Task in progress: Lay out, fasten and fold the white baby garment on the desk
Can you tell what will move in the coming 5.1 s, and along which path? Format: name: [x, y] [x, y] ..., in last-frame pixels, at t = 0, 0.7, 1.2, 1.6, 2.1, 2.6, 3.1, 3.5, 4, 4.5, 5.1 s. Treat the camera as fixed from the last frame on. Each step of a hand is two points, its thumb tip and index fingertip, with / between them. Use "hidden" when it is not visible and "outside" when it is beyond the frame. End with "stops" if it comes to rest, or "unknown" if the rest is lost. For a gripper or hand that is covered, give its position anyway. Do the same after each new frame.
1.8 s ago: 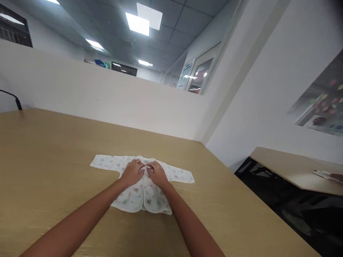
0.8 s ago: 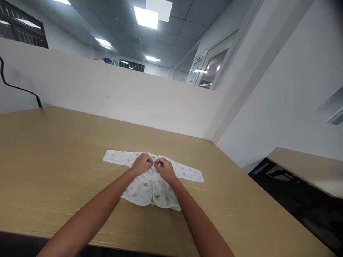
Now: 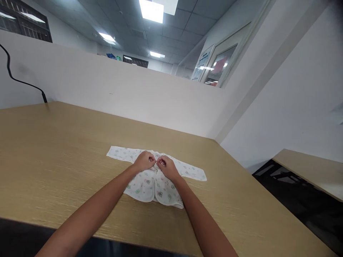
left hand: [155, 161]/[155, 163] [153, 162]/[154, 163] [154, 166]/[153, 168] [154, 171]/[155, 173] [157, 172]/[155, 173] [155, 173]/[157, 174] [156, 173]/[156, 174] [154, 173]/[154, 174] [154, 171]/[154, 172] [153, 178]/[155, 180] [154, 183]/[156, 184]
right hand: [159, 163]/[158, 163] [159, 159]/[159, 162] [161, 168]/[160, 169] [161, 173]/[159, 173] [160, 172]/[158, 173] [161, 173]/[160, 174] [162, 174]/[160, 174] [161, 174]/[160, 174] [160, 169]/[160, 170] [162, 177]/[160, 178] [160, 184]/[159, 184]

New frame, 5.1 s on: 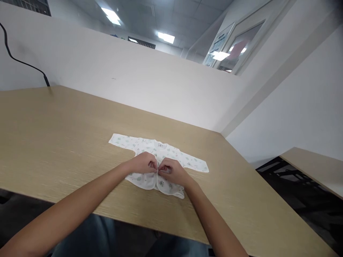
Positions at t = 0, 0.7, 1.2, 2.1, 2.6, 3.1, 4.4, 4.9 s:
white patterned baby shirt: [158, 166] [157, 166] [158, 165] [157, 165] [156, 164] [157, 164] [162, 151] [159, 161]
left hand: [154, 171]/[157, 171] [154, 170]/[155, 171] [157, 168]/[155, 170] [153, 171]/[152, 171] [132, 141]/[134, 138] [125, 139]/[125, 139] [124, 136]/[123, 137] [117, 154]/[113, 149]
right hand: [161, 172]/[159, 172] [160, 172]/[159, 172] [162, 172]/[160, 171] [160, 168]/[160, 169] [189, 156]/[188, 154] [195, 160]/[194, 158] [212, 160]/[214, 160] [202, 174]/[205, 174]

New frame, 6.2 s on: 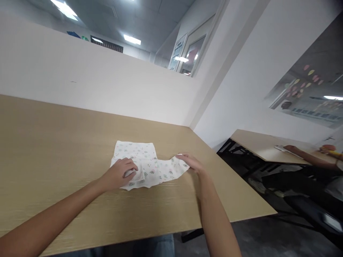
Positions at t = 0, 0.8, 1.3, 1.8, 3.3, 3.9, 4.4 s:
white patterned baby shirt: [137, 165] [137, 166] [135, 165] [134, 177] [136, 156] [134, 164] [133, 163]
left hand: [134, 173]/[137, 172] [118, 148]/[113, 150] [120, 146]/[120, 145] [109, 155]/[112, 162] [112, 157]/[117, 157] [122, 166]/[118, 169] [123, 165]/[118, 169]
right hand: [174, 157]/[176, 161] [155, 146]/[156, 151] [153, 149]/[154, 148] [165, 153]/[162, 149] [155, 159]/[156, 161] [144, 168]/[146, 171] [147, 163]/[146, 165]

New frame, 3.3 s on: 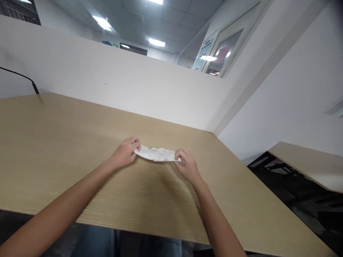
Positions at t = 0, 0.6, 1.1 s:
white patterned baby shirt: [158, 155] [154, 162] [154, 161]
left hand: [135, 152]/[139, 153] [143, 162]/[139, 164] [144, 161]/[139, 164]
right hand: [176, 161]/[177, 163] [164, 167]/[165, 171] [167, 164]/[166, 165]

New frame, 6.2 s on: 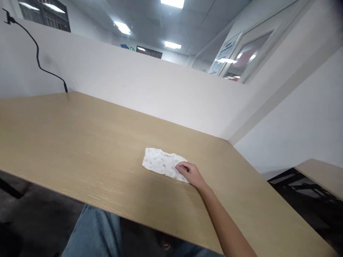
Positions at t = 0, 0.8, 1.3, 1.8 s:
right hand: [177, 167]/[177, 170] [177, 166]/[178, 170] [177, 165]/[178, 170] [170, 167]/[169, 157]

